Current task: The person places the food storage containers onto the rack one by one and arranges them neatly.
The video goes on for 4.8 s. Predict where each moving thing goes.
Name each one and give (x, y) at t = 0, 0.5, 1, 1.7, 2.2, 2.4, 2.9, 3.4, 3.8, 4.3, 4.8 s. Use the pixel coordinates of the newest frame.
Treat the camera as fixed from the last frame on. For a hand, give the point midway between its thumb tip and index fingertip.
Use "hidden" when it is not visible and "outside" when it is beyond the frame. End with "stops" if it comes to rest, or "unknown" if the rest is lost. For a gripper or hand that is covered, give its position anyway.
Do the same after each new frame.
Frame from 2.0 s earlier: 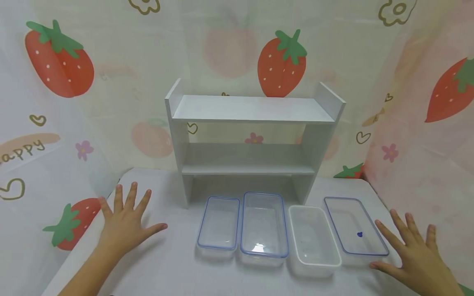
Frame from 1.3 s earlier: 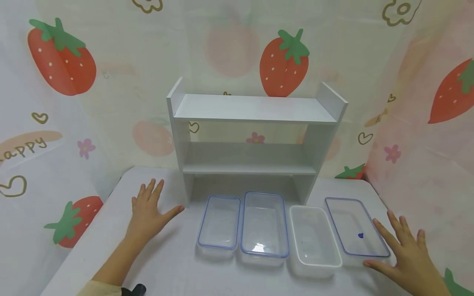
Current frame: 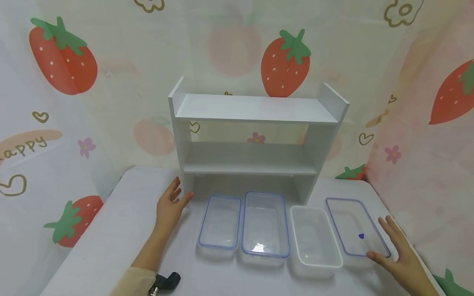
clear container with blue rim and blue valve: (356, 230) (356, 230) (356, 230) (356, 230) (358, 229) (360, 227) (366, 222) (365, 216) (365, 212) (362, 205) (356, 197)
right hand: (362, 228) (361, 231) (356, 237) (355, 238) (358, 236) (361, 235) (366, 231) (365, 224) (366, 221) (364, 214) (360, 207)

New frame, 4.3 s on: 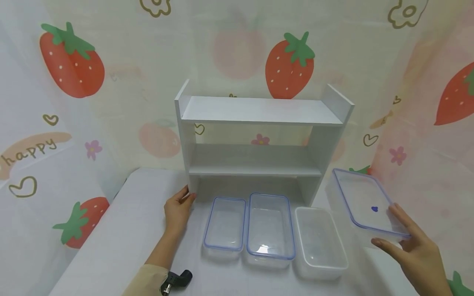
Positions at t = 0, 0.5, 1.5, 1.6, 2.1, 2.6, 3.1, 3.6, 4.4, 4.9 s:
clear container with blue rim and blue valve: (367, 206) (362, 199) (355, 176) (355, 173) (347, 152) (339, 138) (327, 127) (312, 119) (292, 110) (280, 106)
right hand: (370, 215) (365, 208) (363, 189) (363, 186) (357, 164) (349, 151) (336, 138) (319, 127) (296, 116) (283, 111)

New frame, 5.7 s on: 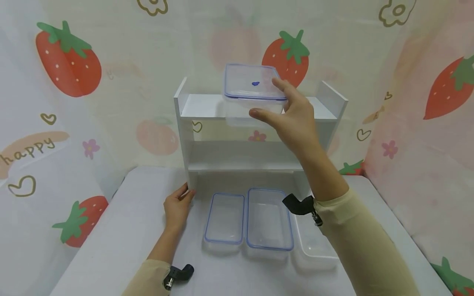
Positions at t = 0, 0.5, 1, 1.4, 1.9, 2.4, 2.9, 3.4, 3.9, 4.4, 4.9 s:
clear container with blue rim and blue valve: (255, 94) (241, 89) (228, 88) (221, 88) (218, 89) stops
right hand: (258, 98) (245, 94) (231, 93) (225, 93) (222, 94) (220, 93) (220, 92) (224, 92) (229, 99) (237, 109) (248, 126)

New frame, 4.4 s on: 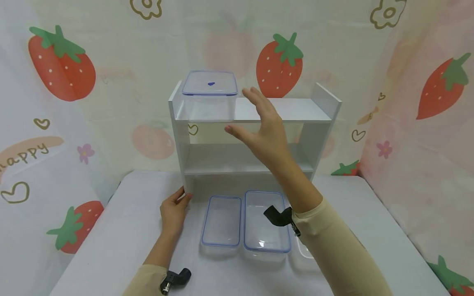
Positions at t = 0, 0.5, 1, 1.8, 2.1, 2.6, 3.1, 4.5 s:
right hand: (232, 112) (243, 128) (254, 146) (274, 169) (285, 174) (298, 190) (309, 203) (319, 225)

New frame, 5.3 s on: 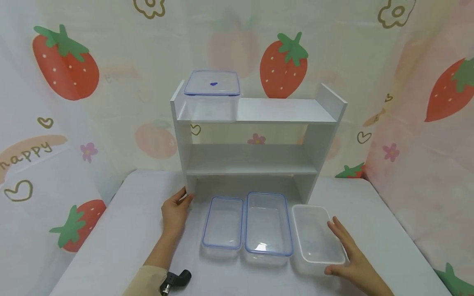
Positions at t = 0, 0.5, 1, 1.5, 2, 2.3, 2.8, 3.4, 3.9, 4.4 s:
clear container with white lid: (317, 238) (317, 238) (317, 238) (317, 237) (320, 235) (322, 232) (323, 231) (325, 224) (327, 216) (327, 210)
right hand: (318, 241) (315, 245) (313, 243) (314, 243) (318, 240) (319, 239) (321, 238) (325, 231) (327, 224) (329, 217)

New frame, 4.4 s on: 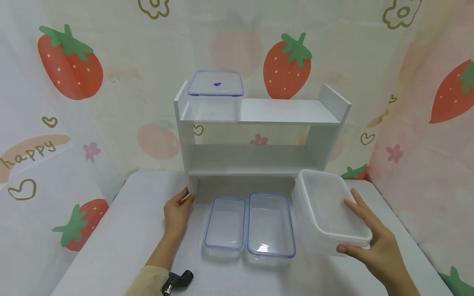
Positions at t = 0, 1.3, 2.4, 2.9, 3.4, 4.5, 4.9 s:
clear container with white lid: (331, 211) (335, 192) (343, 165) (345, 150) (344, 136) (329, 115) (323, 108)
right hand: (332, 219) (338, 201) (346, 174) (349, 157) (348, 141) (333, 118) (326, 110)

